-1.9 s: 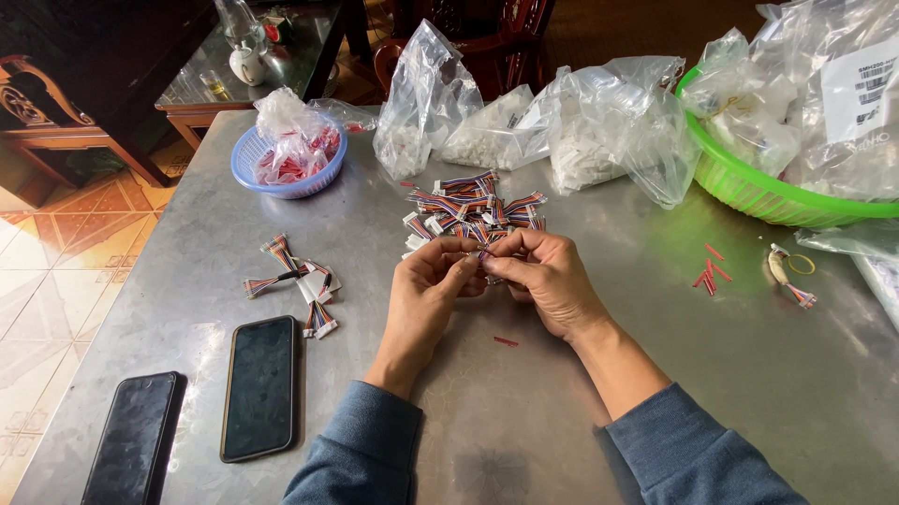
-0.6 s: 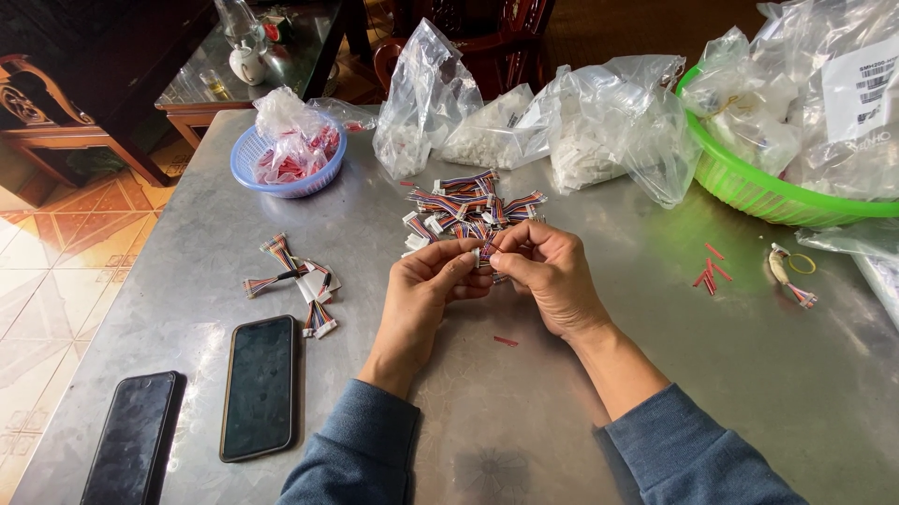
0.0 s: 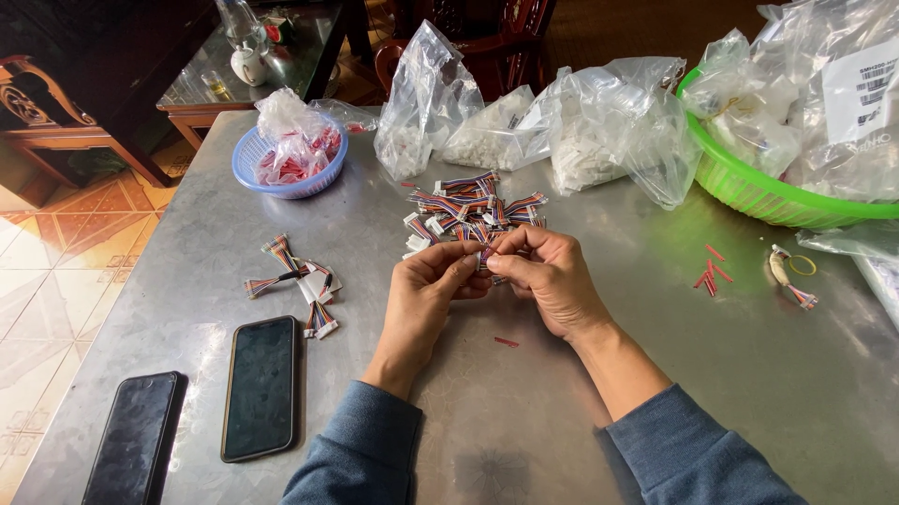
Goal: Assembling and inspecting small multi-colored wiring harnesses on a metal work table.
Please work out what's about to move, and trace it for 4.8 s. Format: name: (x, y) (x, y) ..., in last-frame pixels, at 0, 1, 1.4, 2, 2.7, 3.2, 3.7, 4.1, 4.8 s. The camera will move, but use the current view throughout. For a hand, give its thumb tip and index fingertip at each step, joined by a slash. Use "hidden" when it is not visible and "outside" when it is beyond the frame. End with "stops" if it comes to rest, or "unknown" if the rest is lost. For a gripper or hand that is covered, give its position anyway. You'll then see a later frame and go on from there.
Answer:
multi-colored wire harness with white connectors: (485, 260) (488, 259) (486, 259) (484, 260) (487, 262) (485, 263) (481, 264) (481, 262) (625, 234)
left hand: (474, 259)/(481, 246) (474, 257)/(482, 250) (472, 257)/(480, 247) (470, 257)/(479, 246) (476, 258)/(481, 251) (470, 261)/(478, 249) (470, 261)/(479, 246) (465, 260)/(476, 245) (471, 296)/(459, 290)
right hand: (490, 261)/(498, 260) (491, 257)/(502, 255) (490, 260)/(500, 258) (491, 261)/(497, 261) (492, 259)/(498, 260) (492, 258)/(499, 261) (492, 260)/(499, 262) (482, 258)/(490, 261) (629, 231)/(634, 228)

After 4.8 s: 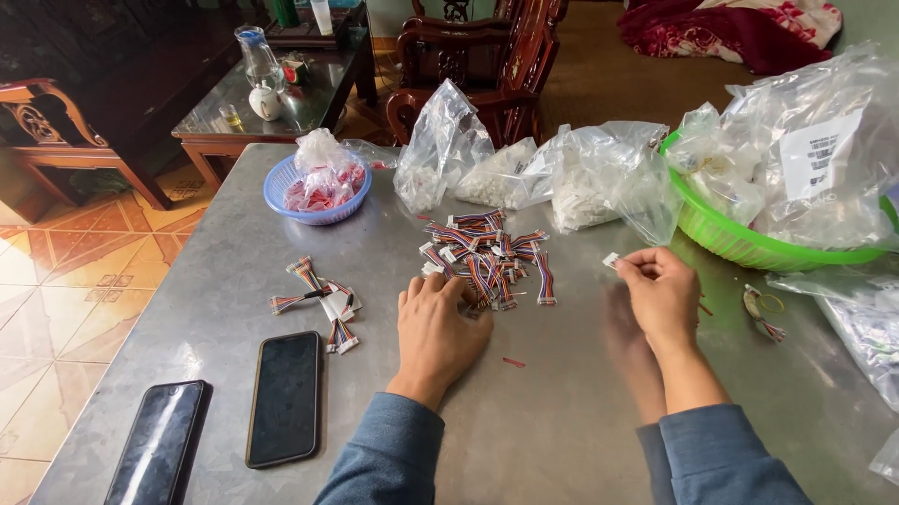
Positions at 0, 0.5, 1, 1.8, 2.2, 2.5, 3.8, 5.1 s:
multi-colored wire harness with white connectors: (618, 267) (640, 289) stops
multi-colored wire harness with white connectors: hidden hidden (482, 268) (506, 278) (516, 290) (516, 282) (517, 288) (503, 320)
left hand: (482, 316)/(471, 310) (464, 280)/(470, 287) (459, 279)/(468, 257) (497, 305)/(492, 265) (502, 312)/(501, 286) (504, 296)/(503, 293) (514, 308)/(520, 311) (503, 293)/(502, 294)
right hand: (621, 265)/(626, 262) (514, 302)/(514, 296) (503, 297)/(499, 280) (497, 283)/(508, 301) (517, 268)/(526, 289) (519, 257)/(520, 283) (520, 258)/(519, 280) (491, 310)/(504, 318)

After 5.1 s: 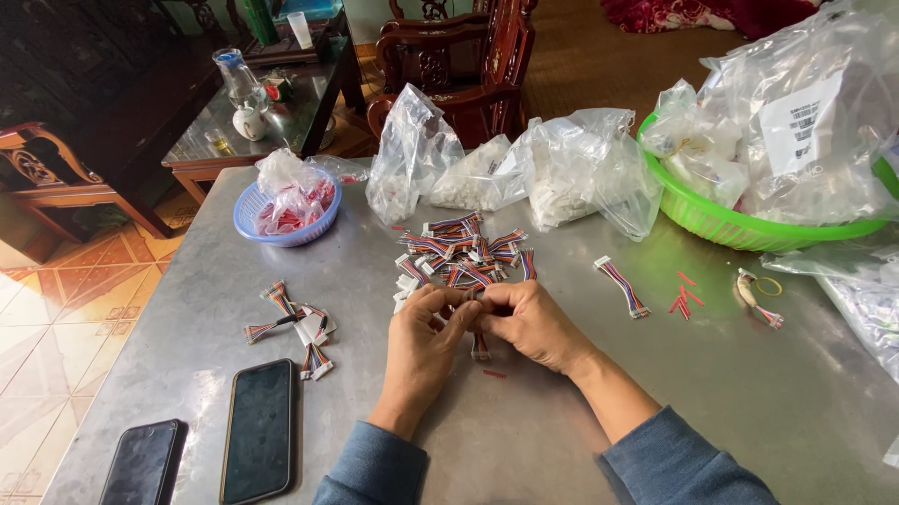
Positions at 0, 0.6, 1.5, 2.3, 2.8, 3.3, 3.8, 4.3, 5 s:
multi-colored wire harness with white connectors: (478, 332) (483, 291) (500, 297) (476, 297) (482, 287) (519, 266) (516, 273) (509, 281) (500, 286)
left hand: (474, 304)/(474, 305) (476, 296)/(485, 305) (503, 323)/(510, 340) (482, 308)/(480, 307) (481, 305)/(484, 306) (475, 324)/(477, 311) (474, 308)/(469, 303) (447, 283)/(456, 281) (452, 291)/(455, 275)
right hand: (466, 323)/(479, 330) (472, 283)/(491, 304) (492, 270)/(508, 290) (473, 293)/(479, 294) (476, 280)/(478, 276) (501, 265)/(499, 267) (497, 281)/(498, 276) (483, 290)/(489, 285) (475, 299)/(480, 295)

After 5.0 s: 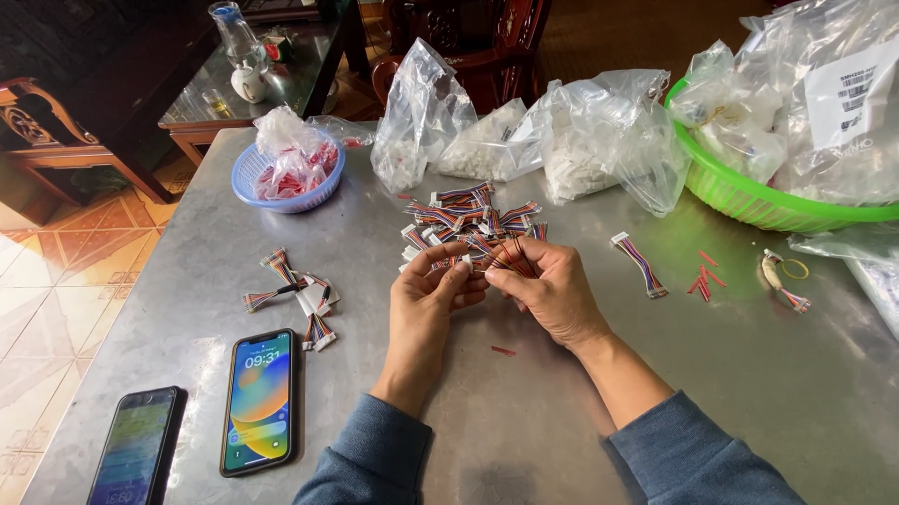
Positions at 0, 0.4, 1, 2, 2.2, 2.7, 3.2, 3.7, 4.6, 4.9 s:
left hand: (461, 265)/(465, 248) (470, 273)/(473, 251) (471, 278)/(476, 255) (471, 273)/(474, 253) (472, 263)/(475, 256) (478, 274)/(479, 250) stops

